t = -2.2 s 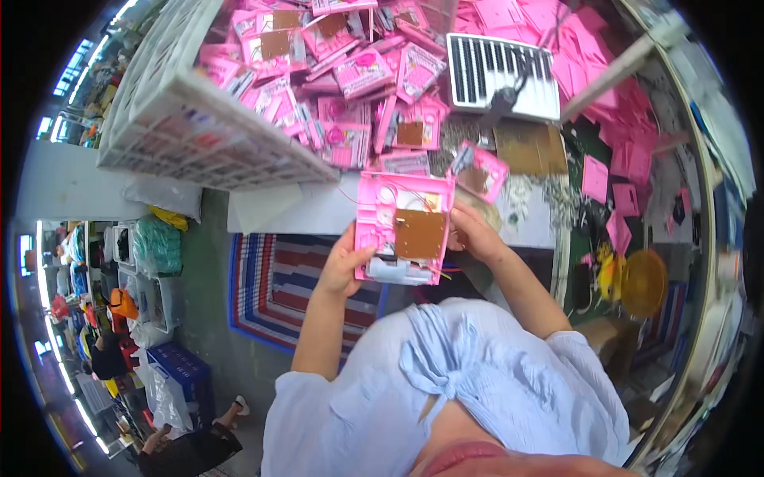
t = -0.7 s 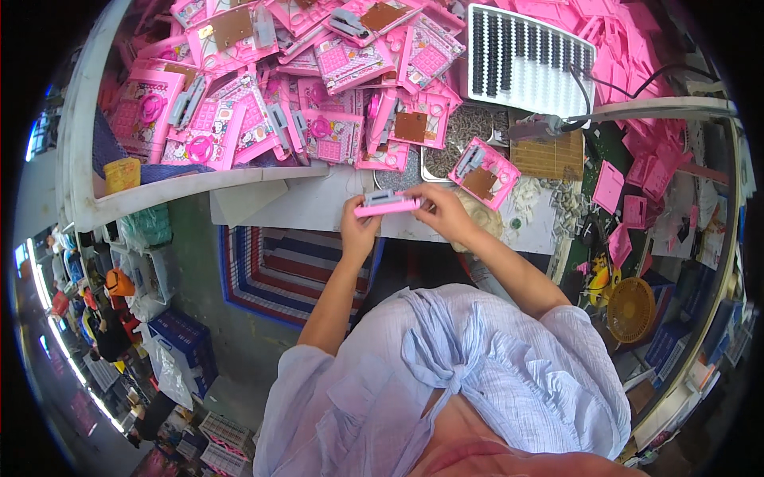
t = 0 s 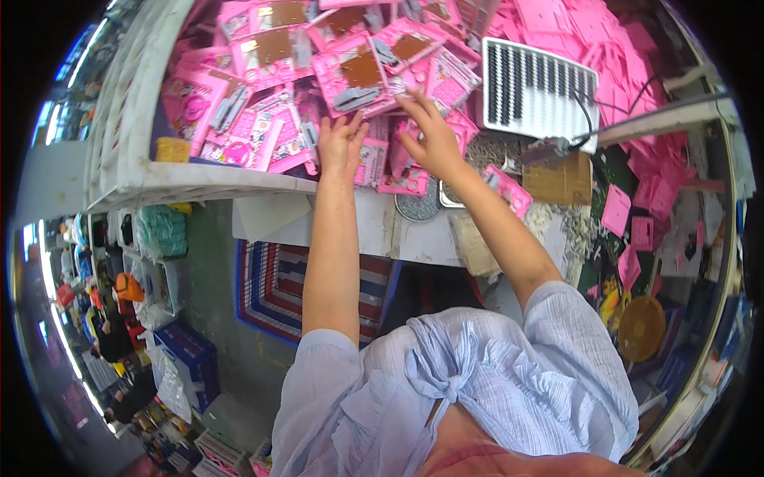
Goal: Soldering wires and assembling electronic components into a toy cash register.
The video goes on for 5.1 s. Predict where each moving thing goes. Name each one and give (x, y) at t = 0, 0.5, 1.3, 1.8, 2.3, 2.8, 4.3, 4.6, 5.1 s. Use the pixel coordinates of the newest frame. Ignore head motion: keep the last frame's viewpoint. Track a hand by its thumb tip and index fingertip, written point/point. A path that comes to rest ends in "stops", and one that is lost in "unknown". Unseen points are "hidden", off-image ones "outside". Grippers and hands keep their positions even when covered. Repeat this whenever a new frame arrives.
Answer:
pink toy register panel with circuit board and loose wires: (506, 191) (500, 199) (514, 236) (519, 266) (539, 258) (543, 257) (490, 240) stops
left hand: (351, 124)/(327, 112) (445, 255)/(445, 251) (428, 268)/(429, 261) (439, 294)/(436, 292) (468, 222)/(470, 218) (449, 212)/(447, 208) (413, 305)/(415, 306) (410, 305)/(412, 307) (405, 263)/(406, 262)
right hand: (406, 132)/(400, 98) (516, 205)/(525, 188) (537, 221)/(531, 220) (537, 244)/(532, 244) (561, 249)/(559, 245) (566, 251)/(563, 246) (501, 293)/(497, 294) (490, 290)/(485, 292) (498, 282)/(497, 281)

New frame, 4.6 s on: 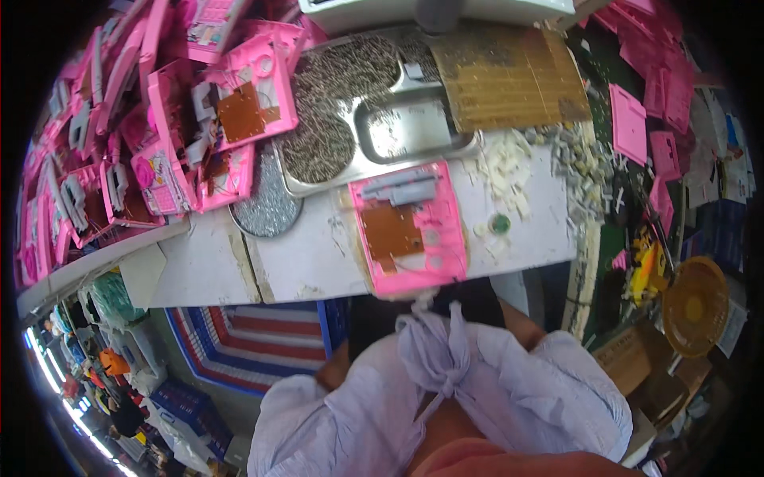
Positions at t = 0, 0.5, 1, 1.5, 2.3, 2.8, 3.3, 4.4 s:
left hand: (360, 322)/(365, 322) (330, 274)/(334, 271) (334, 310)/(332, 296) (401, 227)/(404, 210) (402, 229)/(409, 215) (410, 232)/(414, 212) (425, 264)/(440, 246) (387, 317)/(391, 320)
right hand: (464, 277)/(458, 281) (473, 264)/(471, 262) (436, 202)/(439, 188) (436, 203)/(441, 194) (422, 204)/(418, 194) (444, 216)/(428, 187) (457, 275)/(461, 221) (389, 284)/(388, 271)

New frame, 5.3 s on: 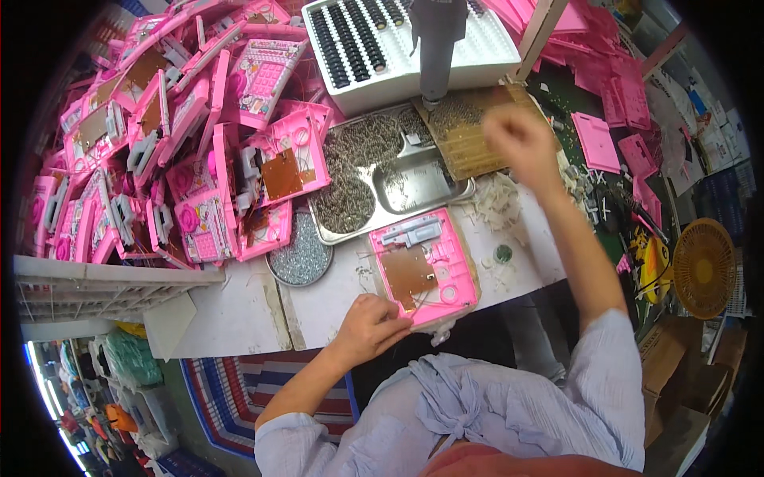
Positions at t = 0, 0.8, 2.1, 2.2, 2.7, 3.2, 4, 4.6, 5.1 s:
white plastic latch: hidden hidden (541, 226) (541, 227) (493, 290) (468, 320) (482, 266) (448, 272) (451, 271)
small metal spring: hidden hidden hidden hidden (449, 295) (448, 326) (431, 273) (429, 276) hidden
left hand: (406, 333)/(408, 323) (407, 334)/(411, 322) (412, 185)/(408, 178) (412, 178)/(407, 174) (441, 296)/(446, 285) (445, 313)/(454, 318) (425, 274)/(422, 271) (421, 277)/(415, 278) (431, 304)/(437, 277)
right hand: (485, 126)/(480, 127) (472, 197)/(467, 184) (546, 226)/(547, 217) (546, 227)/(546, 219) (498, 298)/(494, 275) (480, 324)/(473, 308) (492, 274)/(488, 258) (460, 277)/(458, 266) (544, 245)/(544, 229)

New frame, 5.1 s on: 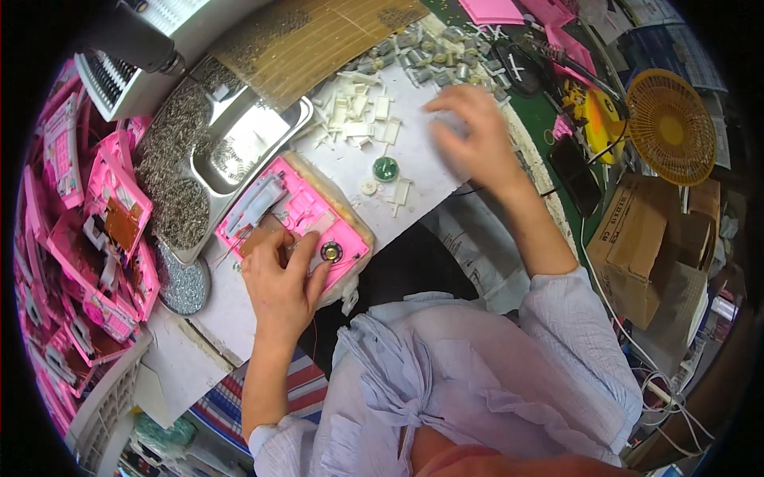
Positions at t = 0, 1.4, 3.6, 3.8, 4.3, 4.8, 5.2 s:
small silver motor: hidden (393, 134) (397, 156) (349, 247) (342, 263) (329, 273) (335, 268)
left hand: (324, 265)/(312, 236) (388, 151)/(374, 145) (331, 269)/(325, 258) (343, 277)/(321, 259) (330, 279)/(315, 274) (326, 285)/(312, 280) (326, 284)/(311, 283)
right hand: (437, 136)/(428, 117) (402, 151)/(404, 125) (399, 188)/(376, 162) (357, 272)/(325, 240) (346, 270)/(313, 231) (350, 278)/(326, 274) (356, 267)/(334, 265)

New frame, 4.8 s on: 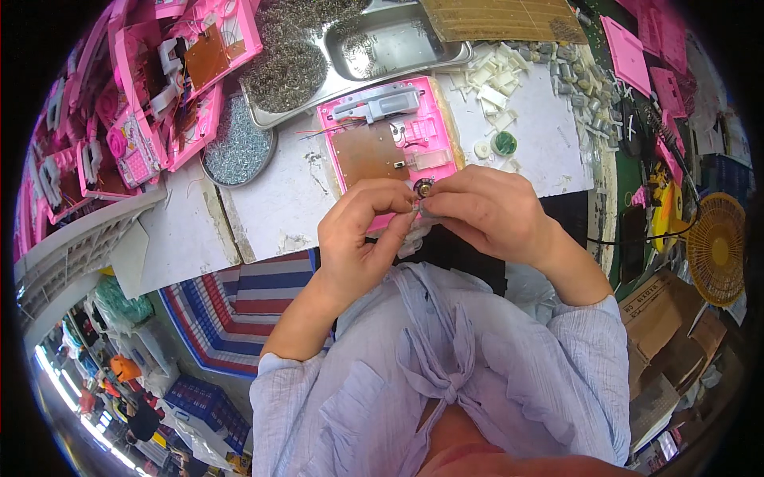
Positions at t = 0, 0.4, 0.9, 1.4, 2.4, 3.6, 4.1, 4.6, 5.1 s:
small silver motor: (420, 206) (426, 204) (482, 131) (428, 128) hidden (426, 129) stops
black soldering iron: (671, 143) (671, 143) (671, 143) (671, 143) (671, 143) (671, 143) (622, 147) (523, 164) (515, 166)
left hand: (408, 217)/(403, 203) (407, 216)/(400, 206) (413, 181)/(418, 164) (349, 155)/(339, 142) (354, 162)/(345, 159) (406, 138)/(402, 133) (415, 133)/(408, 126) stops
right hand: (440, 221)/(430, 202) (448, 214)/(436, 199) (479, 149)/(483, 120) (438, 134)/(433, 114) (373, 143)/(361, 134) (679, 194)/(672, 182) (691, 257)/(685, 238) (507, 175)/(518, 150) (495, 177)/(507, 154)

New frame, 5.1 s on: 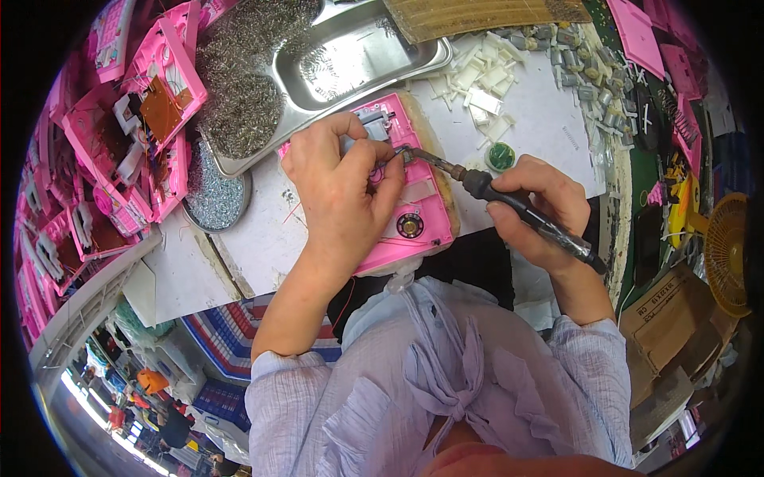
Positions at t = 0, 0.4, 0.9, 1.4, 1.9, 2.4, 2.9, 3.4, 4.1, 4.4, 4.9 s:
black soldering iron: (507, 200) (512, 218) (506, 222) (506, 221) (506, 229) (535, 222) (539, 222) (534, 228) (516, 233) (514, 234) (529, 231)
right hand: (486, 208)/(499, 182) (492, 220)/(507, 200) (483, 219)/(498, 198) (482, 215)/(495, 196) (480, 217)/(492, 206) (507, 212)/(524, 197) (506, 214)/(523, 199) (502, 218)/(516, 206) (486, 226)/(497, 214) (485, 226)/(494, 213) (501, 221)/(514, 208)

